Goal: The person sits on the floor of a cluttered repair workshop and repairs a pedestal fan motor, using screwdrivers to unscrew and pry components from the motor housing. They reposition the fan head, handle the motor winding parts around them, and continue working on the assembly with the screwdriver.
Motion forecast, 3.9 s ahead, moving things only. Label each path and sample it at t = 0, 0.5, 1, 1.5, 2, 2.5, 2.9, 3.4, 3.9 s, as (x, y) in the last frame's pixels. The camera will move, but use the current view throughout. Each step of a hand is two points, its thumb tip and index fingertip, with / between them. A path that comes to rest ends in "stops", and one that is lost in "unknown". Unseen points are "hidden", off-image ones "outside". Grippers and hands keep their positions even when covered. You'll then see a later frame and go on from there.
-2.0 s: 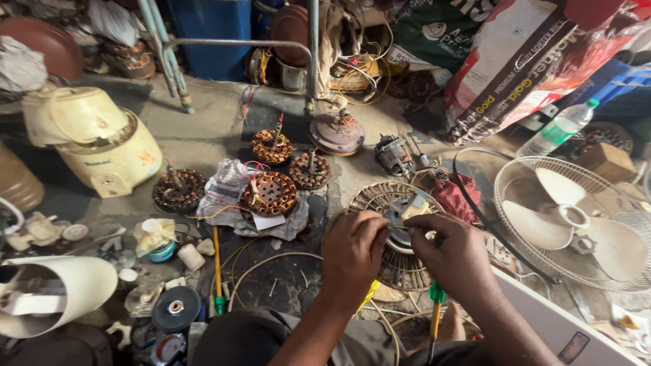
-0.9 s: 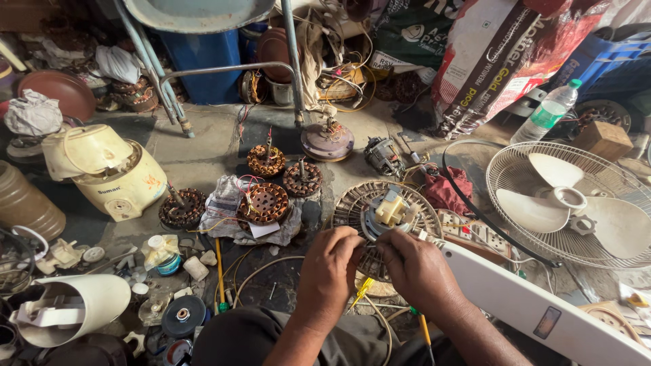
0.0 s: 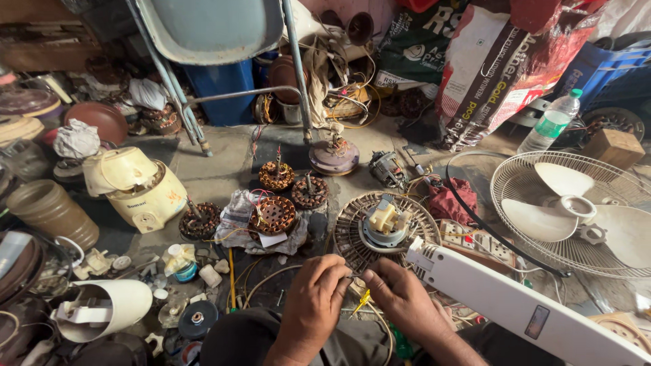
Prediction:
fan motor with white stand arm: (386, 225) (386, 225) (386, 225) (387, 232) (391, 253) (380, 245) (380, 245) (392, 243) (393, 239)
green-handled screwdriver with yellow shaft: (403, 346) (408, 356) (460, 301) (515, 287) (518, 260) (457, 224) (407, 250) (427, 245) (452, 237)
long thin metal screw: (352, 278) (329, 286) (311, 292) (296, 297) stops
left hand: (350, 280)/(346, 269) (290, 291)/(290, 286) (320, 255)/(315, 248) (374, 228)/(379, 225) (385, 255)/(372, 240) (375, 250)/(370, 236) (376, 235)/(377, 231) (385, 244)/(389, 227) (382, 241)/(391, 222)
right hand: (368, 274)/(371, 287) (382, 291)/(378, 313) (444, 318)/(449, 283) (507, 317)/(508, 276) (505, 267)/(506, 240) (496, 228)/(485, 241) (433, 254)/(412, 263) (463, 242)/(433, 256) (524, 230)/(479, 251)

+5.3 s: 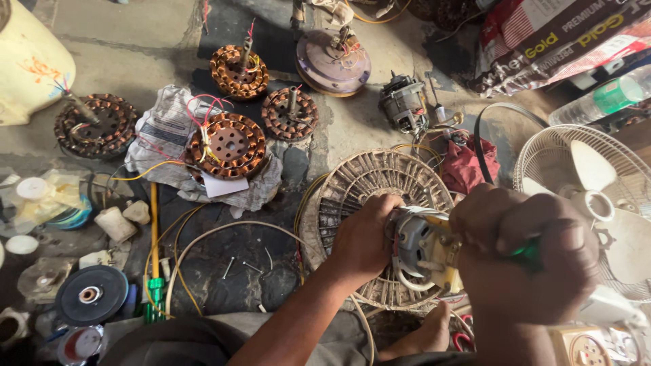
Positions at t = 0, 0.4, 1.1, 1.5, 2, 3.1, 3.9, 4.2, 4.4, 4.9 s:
fan motor with white stand arm: (422, 249) (414, 242) (439, 251) (443, 257) (440, 262) stops
green-handled screwdriver with yellow shaft: (521, 250) (490, 272) (503, 240) (508, 264) (523, 273) (514, 301) (512, 314) stops
left hand: (400, 226)/(401, 203) (397, 223)/(399, 203) (408, 225)/(415, 212) (412, 226)/(418, 214) (410, 223)/(423, 216) (407, 229)/(411, 223) (408, 233)/(415, 225) (408, 233)/(414, 225) (407, 233)/(413, 223) (408, 233)/(418, 224)
right hand: (586, 227)/(512, 252) (530, 254)/(476, 273) (515, 259)/(492, 236) (526, 282)/(493, 250) (532, 299)/(538, 286) (566, 338)/(566, 306) (545, 363)/(561, 319) (550, 358)/(565, 318) (545, 354)/(560, 317) (545, 363)/(575, 319)

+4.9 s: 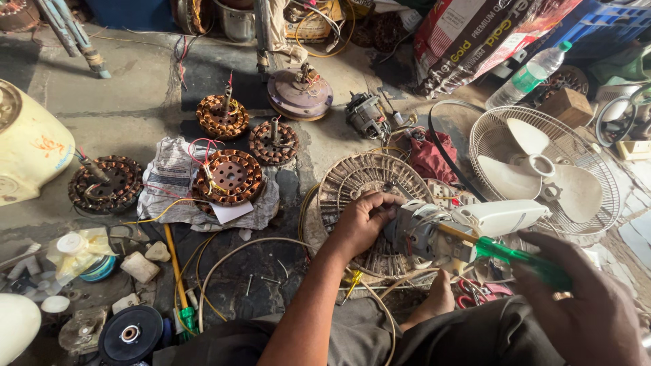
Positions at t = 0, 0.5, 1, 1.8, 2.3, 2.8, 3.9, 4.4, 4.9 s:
fan motor with white stand arm: (423, 231) (423, 231) (423, 230) (424, 231) (424, 232) (424, 232) (440, 260) (439, 248) (435, 245)
green-handled screwdriver with yellow shaft: (486, 247) (488, 246) (488, 243) (485, 246) (489, 244) (488, 246) (482, 239) (456, 272) (454, 269)
left hand: (396, 212)/(402, 203) (396, 212)/(397, 204) (395, 211)/(398, 202) (393, 210)/(397, 203) (394, 211)/(397, 204) (393, 210)/(396, 204) (429, 252)/(438, 240) (422, 239)/(426, 230) (418, 235)/(423, 225)
right hand: (518, 274)/(530, 237) (522, 269)/(523, 240) (524, 267)/(529, 234) (520, 274)/(522, 239) (532, 264)/(526, 237) (523, 272)/(523, 238) (464, 240)/(468, 229) (432, 268)/(449, 263) (430, 264)/(446, 262)

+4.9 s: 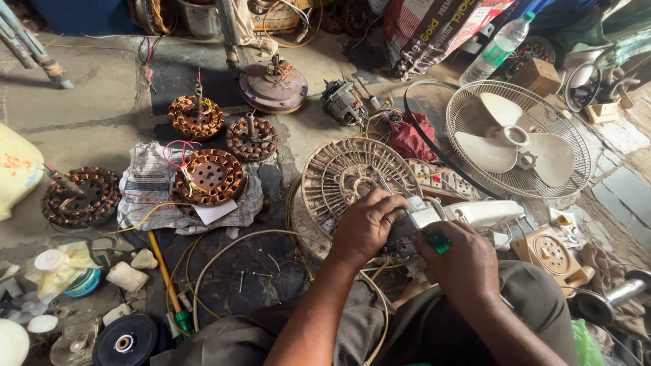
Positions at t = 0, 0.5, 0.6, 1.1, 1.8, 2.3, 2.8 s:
fan motor with white stand arm: (418, 221) (421, 220) (421, 221) (425, 223) (423, 221) (414, 230) (401, 231)
green-handled screwdriver with yellow shaft: (437, 241) (438, 241) (437, 245) (435, 255) (443, 260) (438, 250) (430, 245)
left hand: (401, 212)/(405, 203) (409, 215)/(406, 211) (410, 216)/(406, 213) (413, 224)/(409, 218) (411, 207)/(404, 204) (399, 204)/(395, 206) (392, 197)/(392, 193)
right hand: (415, 239)/(430, 236) (419, 244)/(431, 238) (420, 246)/(432, 238) (421, 259)/(428, 245) (426, 256)/(433, 239) (417, 218)/(416, 211) (410, 214)/(407, 212)

